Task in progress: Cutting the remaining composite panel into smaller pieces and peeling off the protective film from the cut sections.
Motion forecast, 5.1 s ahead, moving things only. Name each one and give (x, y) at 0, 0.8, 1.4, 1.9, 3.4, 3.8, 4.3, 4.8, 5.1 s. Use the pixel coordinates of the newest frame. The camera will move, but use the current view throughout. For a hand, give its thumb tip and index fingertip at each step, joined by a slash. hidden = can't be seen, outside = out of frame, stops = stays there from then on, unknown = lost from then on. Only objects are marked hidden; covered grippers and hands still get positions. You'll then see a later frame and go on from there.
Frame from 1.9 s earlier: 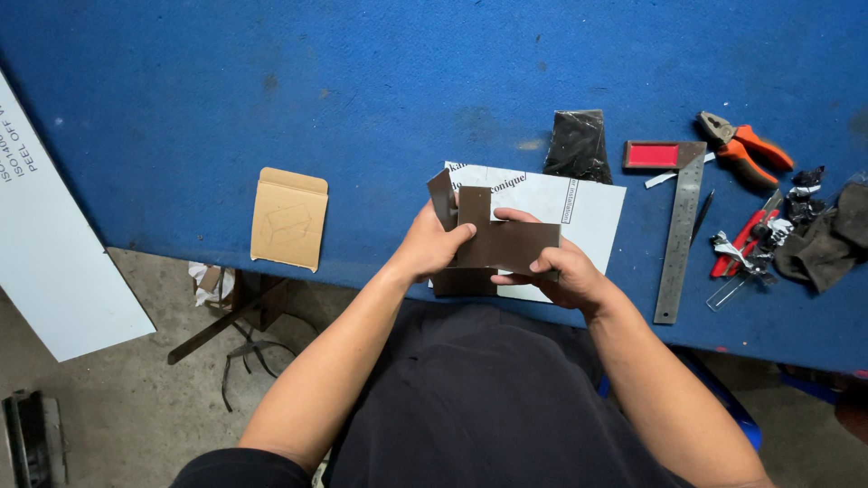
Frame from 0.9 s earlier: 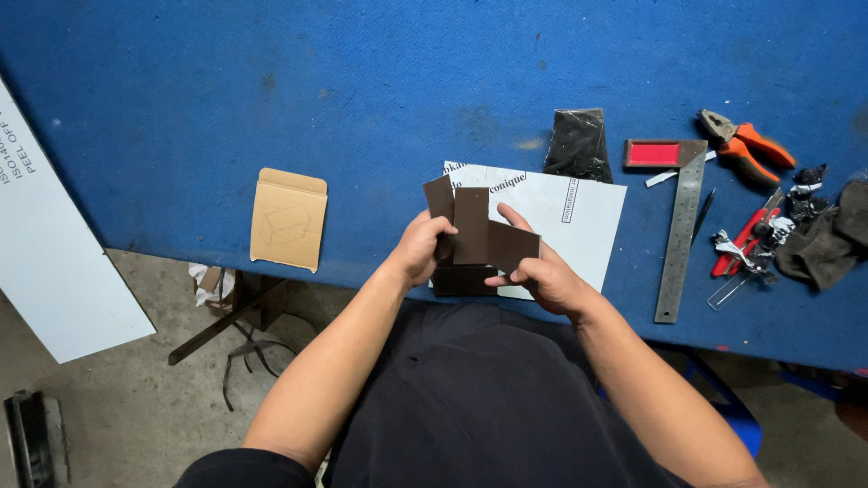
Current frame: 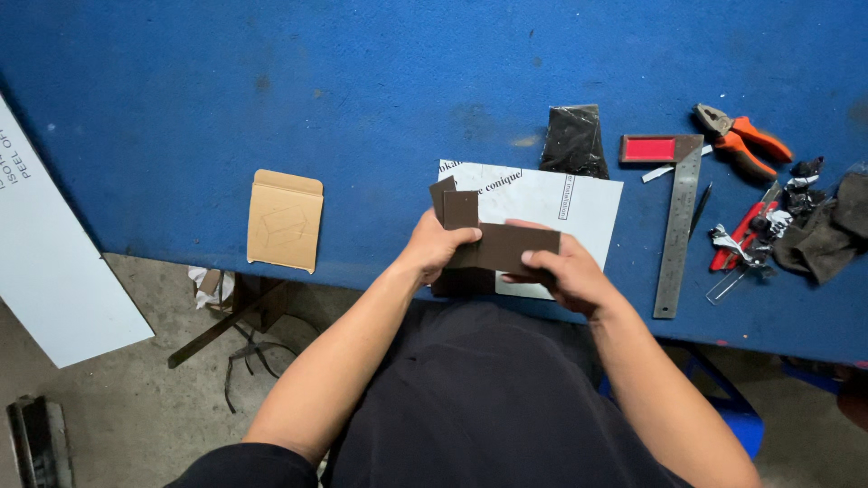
steel try square with red handle: (681, 198) (681, 198) (658, 209) (646, 221) stops
wide brown panel piece: (517, 249) (703, 266) (708, 213) (692, 195) stops
pair of narrow brown panel strips: (454, 209) (419, 192) stops
left hand: (481, 232)/(468, 213) (480, 186)/(458, 159) (637, 171)/(660, 152) (620, 188)/(647, 161) (625, 181)/(651, 156) stops
right hand: (525, 262)/(509, 222) (730, 271)/(741, 260) (769, 210)/(771, 206) (752, 191)/(754, 188) stops

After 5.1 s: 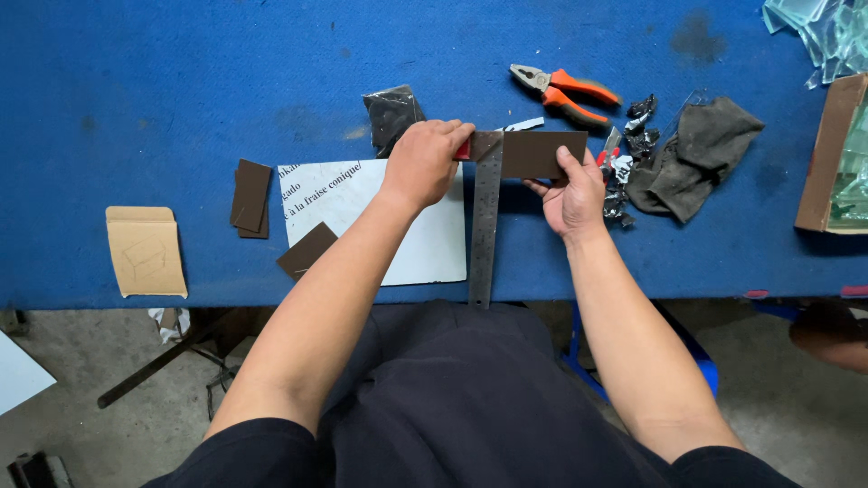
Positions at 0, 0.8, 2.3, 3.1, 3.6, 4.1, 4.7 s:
steel try square with red handle: (486, 190) (486, 191) (246, 223) (289, 197) (286, 188) stops
wide brown panel piece: (544, 155) (544, 154) (571, 168) stops
wide brown panel piece: hidden (305, 280) (305, 280) (311, 186) (297, 164) stops
left hand: (452, 158)/(469, 129) (451, 160)/(468, 132) (196, 223)/(176, 181) (255, 165)/(262, 131) (253, 153)/(261, 122) stops
right hand: (561, 147)/(565, 142) (562, 149)/(565, 143) (333, 252)/(310, 236) (361, 161)/(365, 148) (354, 143)/(357, 133) stops

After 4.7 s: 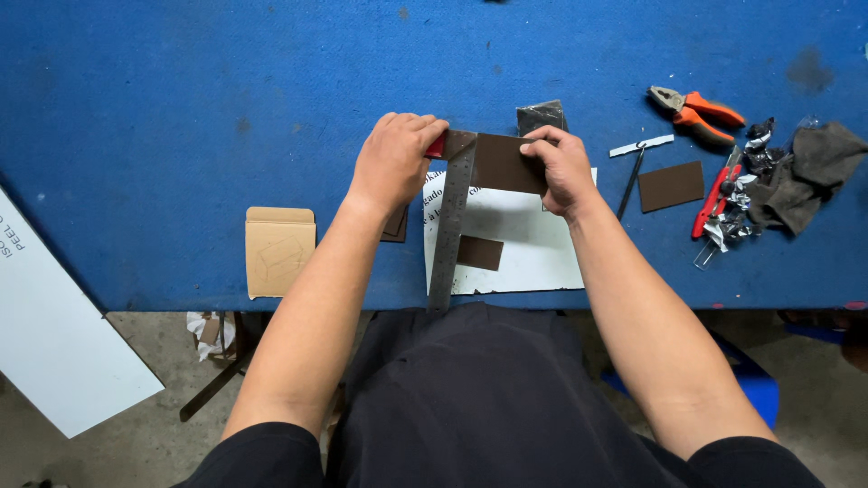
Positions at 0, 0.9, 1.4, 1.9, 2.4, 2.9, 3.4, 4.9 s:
wide brown panel piece: (671, 186) (671, 186) (671, 186) (667, 186) (532, 142) (504, 154) stops
wide brown panel piece: (513, 164) (514, 165) (591, 250) (619, 245) stops
left hand: (426, 157)/(444, 129) (428, 157)/(447, 129) (421, 159)/(439, 130) (397, 160)/(421, 133) (417, 160)/(433, 131) stops
right hand: (524, 149)/(524, 142) (525, 153)/(524, 145) (600, 235)/(597, 233) (657, 205)/(662, 159) (542, 156)/(561, 148) (513, 164)/(524, 151) stops

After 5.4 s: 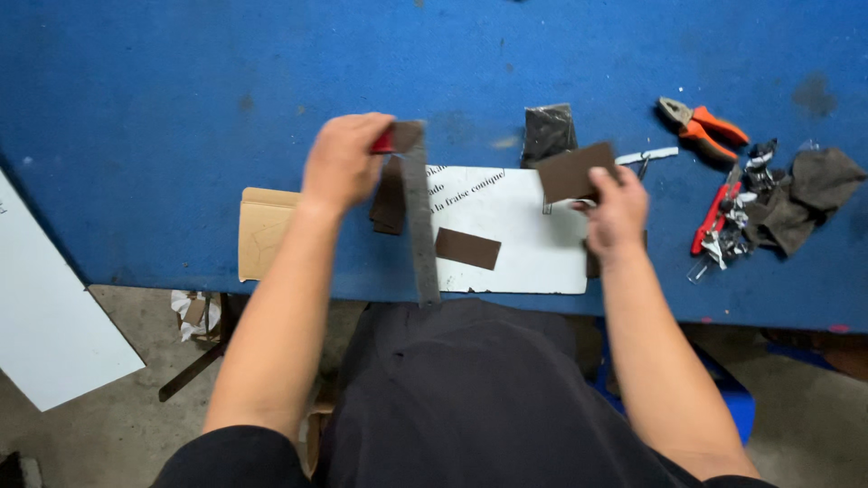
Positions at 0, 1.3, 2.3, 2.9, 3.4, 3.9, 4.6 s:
steel try square with red handle: (415, 183) (450, 191) (452, 194) (452, 193) (451, 192) (448, 191) (392, 192)
wide brown panel piece: (578, 172) (672, 215) stops
wide brown panel piece: (610, 256) (522, 169) (517, 170) (516, 166) (512, 164) (507, 162) (687, 246)
left hand: (377, 153)/(395, 122) (417, 164)/(438, 125) (420, 161)/(444, 127) (418, 158)/(444, 125) (415, 161)/(439, 125) (413, 161)/(436, 125) (345, 196)/(325, 166)
right hand: (594, 169)/(603, 163) (532, 167)/(535, 159) (528, 166)/(531, 159) (525, 164)/(529, 157) (522, 162)/(526, 154) (527, 157)/(523, 151) (704, 265)/(697, 257)

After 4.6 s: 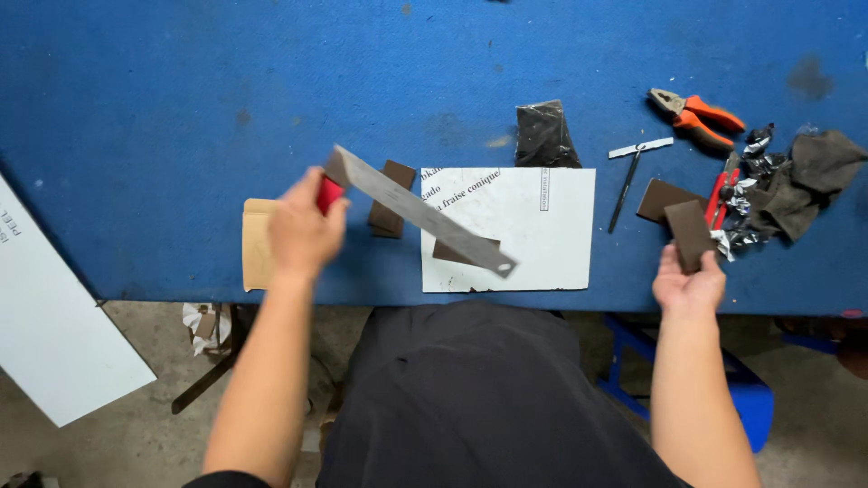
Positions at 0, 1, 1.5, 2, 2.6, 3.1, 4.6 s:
steel try square with red handle: (391, 195) (626, 244) (646, 248) (615, 262) (595, 246) (546, 225) (481, 183)
white film-covered composite panel: (507, 229) (507, 229) (507, 229) (508, 239) (504, 197) (529, 223) (530, 224)
wide brown panel piece: (690, 236) (676, 246) stops
narrow brown panel strip: (465, 249) (468, 249) (423, 209) (376, 167) stops
left hand: (344, 202)/(324, 173) (472, 266)/(482, 236) (420, 185)/(411, 147) (498, 252)/(479, 186) (473, 183)/(437, 187) (459, 253)/(451, 234) (454, 153)/(462, 124)
right hand: (709, 254)/(702, 247) (632, 293)/(652, 272) (637, 297)/(661, 279) (618, 310)/(638, 289) (602, 295)/(621, 273) (571, 258)/(577, 227) (518, 273)/(555, 243)

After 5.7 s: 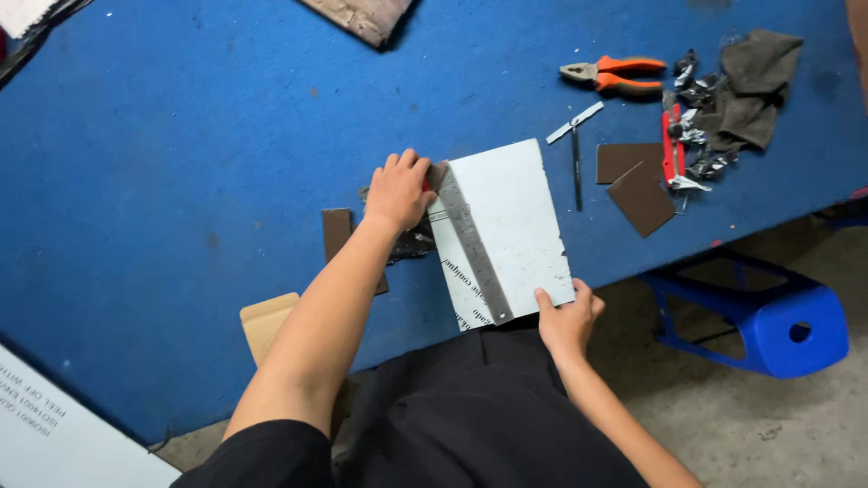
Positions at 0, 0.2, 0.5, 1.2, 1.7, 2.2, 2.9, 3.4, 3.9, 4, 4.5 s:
steel try square with red handle: (460, 217) (458, 215) (480, 235) (459, 262) (382, 118) stops
white film-covered composite panel: (496, 236) (506, 225) (515, 211) (488, 225) (488, 225) (488, 225) (488, 225) (488, 225) (499, 209) stops
dark gray rag: (749, 92) (749, 92) (749, 92) (749, 92) (757, 74) (764, 61) (749, 91) stops
clear plastic ruler: hidden hidden hidden hidden hidden hidden hidden (509, 246) (497, 219) (484, 211) (444, 234)
left hand: (433, 199)/(427, 169) (429, 201)/(419, 173) (438, 244)/(414, 232) (422, 280)/(399, 267) (355, 149)/(331, 146) (460, 297)/(400, 280) (521, 260)/(477, 215) (448, 269)/(393, 247) (464, 272)/(407, 250) (459, 270)/(406, 246) (459, 273)/(446, 245)
right hand: (533, 296)/(572, 284) (564, 272)/(589, 262) (597, 179)/(597, 173) (585, 159)/(582, 154) (714, 105)/(704, 92) (697, 77)/(733, 79) (803, 5)/(811, 12) (518, 257)/(513, 242) (506, 238)/(501, 208) (494, 228)/(492, 200) (456, 242)/(442, 219)

